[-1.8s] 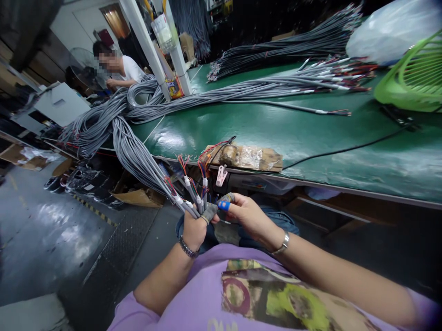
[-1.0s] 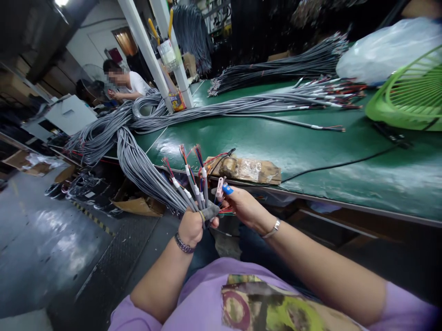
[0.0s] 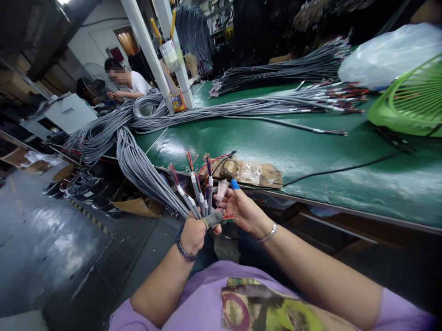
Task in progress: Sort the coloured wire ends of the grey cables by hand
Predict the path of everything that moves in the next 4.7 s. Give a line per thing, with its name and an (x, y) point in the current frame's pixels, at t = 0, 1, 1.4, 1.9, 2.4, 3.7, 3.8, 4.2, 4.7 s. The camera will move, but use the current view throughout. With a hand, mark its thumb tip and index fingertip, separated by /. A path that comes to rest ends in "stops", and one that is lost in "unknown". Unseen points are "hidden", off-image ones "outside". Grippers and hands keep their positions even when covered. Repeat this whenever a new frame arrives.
left hand: (221, 211)/(219, 220) (220, 205)/(218, 213) (217, 210)/(217, 220) (219, 206)/(219, 218) (217, 207)/(217, 216) (217, 206)/(217, 215) (216, 207)/(217, 216) (212, 207)/(212, 217) (216, 202)/(217, 210)

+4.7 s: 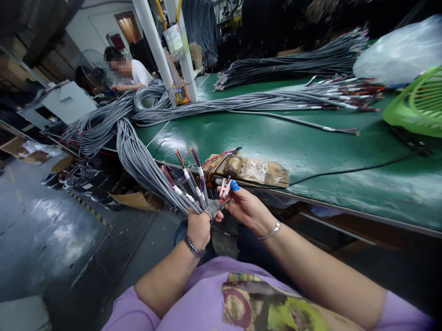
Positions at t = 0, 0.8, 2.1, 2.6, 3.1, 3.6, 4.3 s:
left hand: (219, 199)/(219, 207) (215, 200)/(213, 208) (216, 200)/(214, 207) (218, 198)/(217, 206) (217, 199)/(217, 208) (212, 208)/(214, 216) (228, 222)/(225, 229)
right hand: (229, 182)/(222, 186) (234, 180)/(224, 189) (231, 177)/(223, 185) (232, 177)/(221, 184) (235, 177)/(223, 184) (235, 194)/(223, 201) (225, 209)/(224, 213)

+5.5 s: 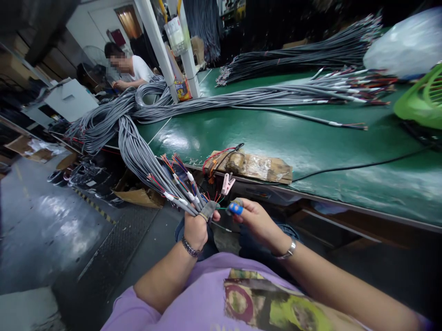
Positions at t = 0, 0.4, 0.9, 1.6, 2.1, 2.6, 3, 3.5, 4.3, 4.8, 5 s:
left hand: (215, 202)/(215, 207) (223, 200)/(221, 208) (228, 201)/(224, 208) (220, 200)/(219, 209) (222, 200)/(221, 208) (215, 200)/(215, 210) (218, 196)/(217, 205) (219, 197)/(217, 205) (226, 213)/(225, 219) stops
right hand: (231, 205)/(233, 212) (233, 178)/(228, 189) (234, 172)/(224, 182) (236, 177)/(227, 186) (232, 172)/(225, 181) (231, 177)/(224, 183) (235, 175)/(223, 184) (237, 172)/(226, 180) (225, 202)/(226, 208) (221, 206)/(222, 209) (221, 204)/(224, 209)

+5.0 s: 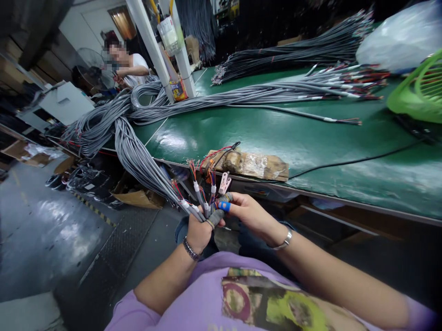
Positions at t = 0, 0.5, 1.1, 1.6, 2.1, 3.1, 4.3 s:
left hand: (222, 210)/(221, 216) (217, 203)/(217, 211) (222, 198)/(221, 207) (219, 203)/(218, 212) (224, 212)/(222, 219) (219, 205)/(220, 213) (222, 199)/(221, 205)
right hand: (218, 204)/(221, 209) (233, 181)/(226, 192) (231, 172)/(220, 185) (235, 185)/(225, 195) (221, 206)/(223, 210) (222, 202)/(227, 206) (231, 173)/(222, 183)

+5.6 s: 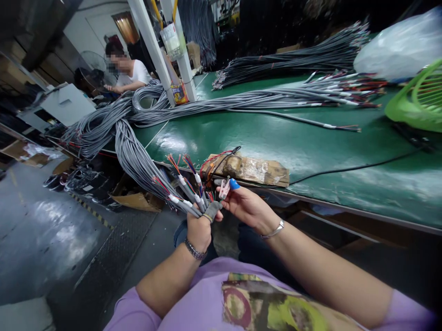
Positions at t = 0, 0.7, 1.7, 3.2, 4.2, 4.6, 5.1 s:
bundle of grey cables with coloured wire ends: (153, 177) (152, 177) (146, 182) (142, 187) (146, 178) stops
left hand: (218, 202)/(217, 210) (217, 201)/(216, 209) (219, 223)/(218, 216) (219, 227)/(221, 229) (215, 214)/(217, 226) (216, 214)/(217, 229) (218, 217)/(219, 232)
right hand: (228, 180)/(221, 184) (228, 181)/(222, 186) (220, 217)/(216, 216) (211, 262)/(213, 267) (219, 212)/(224, 216) (217, 212)/(218, 214) (218, 210)/(222, 214)

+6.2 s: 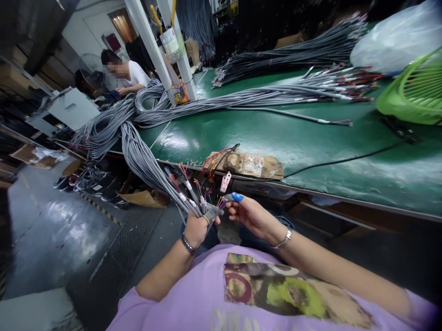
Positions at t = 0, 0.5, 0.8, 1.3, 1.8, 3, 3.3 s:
left hand: (218, 207)/(219, 218) (215, 205)/(219, 216) (217, 203)/(217, 211) (227, 201)/(224, 209) (228, 202)/(223, 210) (221, 203)/(220, 214) (220, 202)/(221, 212)
right hand: (230, 195)/(228, 201) (225, 208)/(229, 211) (235, 183)/(227, 192) (230, 173)/(222, 183) (233, 171)/(224, 183) (233, 172)/(223, 182) (229, 176)/(223, 183)

